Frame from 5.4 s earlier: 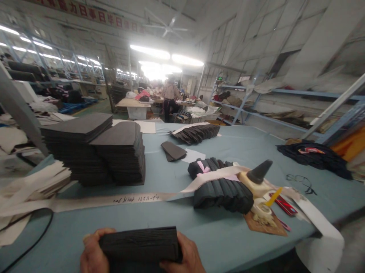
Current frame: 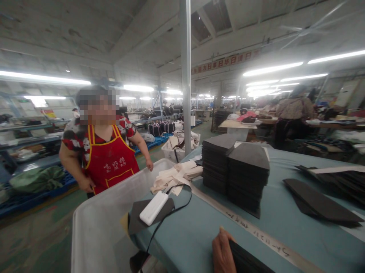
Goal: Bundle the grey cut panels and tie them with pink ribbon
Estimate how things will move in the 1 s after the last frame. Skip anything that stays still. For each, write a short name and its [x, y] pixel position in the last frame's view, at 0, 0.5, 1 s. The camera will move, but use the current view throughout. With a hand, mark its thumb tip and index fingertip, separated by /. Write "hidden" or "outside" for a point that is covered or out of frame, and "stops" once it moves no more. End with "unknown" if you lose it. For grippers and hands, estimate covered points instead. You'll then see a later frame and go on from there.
thin stack of grey panels: [249, 261] [254, 268] outside
left hand: [234, 239]/[232, 234] [227, 234]/[231, 237] [224, 225]/[232, 235]
right hand: [207, 246]/[207, 245] [217, 254]/[215, 247] outside

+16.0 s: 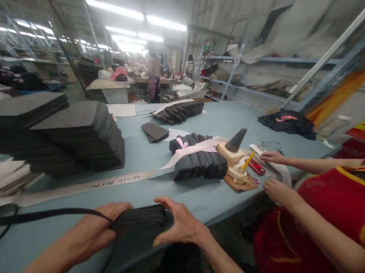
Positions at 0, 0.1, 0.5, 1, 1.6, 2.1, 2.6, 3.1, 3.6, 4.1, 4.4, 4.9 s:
thin stack of grey panels: [141, 218] [144, 221] [147, 216] [151, 223] [153, 226] [145, 219] [138, 171] [75, 99] [76, 110] [60, 114] stops
right hand: [151, 250]/[154, 202] [151, 251]/[151, 216] [155, 232]/[158, 226] unknown

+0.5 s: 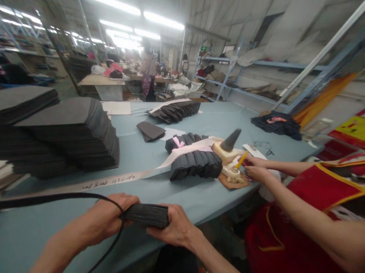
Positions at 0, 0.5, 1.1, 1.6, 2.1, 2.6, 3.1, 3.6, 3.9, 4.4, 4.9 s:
thin stack of grey panels: [146, 215] [150, 221] [151, 224] [144, 217] [137, 169] [72, 95] [73, 106] [55, 110] stops
left hand: [131, 219]/[136, 217] [136, 222]/[137, 211] [118, 216]/[124, 207] [108, 226]/[117, 209] [44, 191]/[73, 179] outside/[30, 177] outside/[15, 174] outside/[13, 176] outside/[19, 168] unknown

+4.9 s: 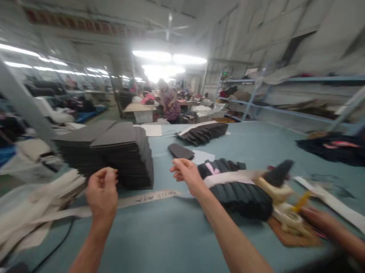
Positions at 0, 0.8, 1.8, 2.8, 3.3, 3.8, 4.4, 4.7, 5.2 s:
thick stack of grey panels: [121, 148] [121, 148] [121, 142] [117, 144] [112, 145] [144, 143] [154, 245] [145, 252] [145, 249]
left hand: [101, 169]/[99, 171] [104, 164]/[86, 158] [116, 157]/[117, 139] [111, 158]/[111, 144] [97, 157]/[86, 139] [81, 170]/[110, 171] [112, 233]/[109, 222] [105, 259]/[99, 233] [108, 266]/[95, 256]
right hand: [168, 159]/[168, 164] [137, 124]/[137, 132] [137, 119]/[139, 125] [123, 127]/[126, 140] [121, 136]/[123, 141] [153, 133]/[154, 138] [159, 259]/[155, 202] outside/[153, 214] outside/[154, 211]

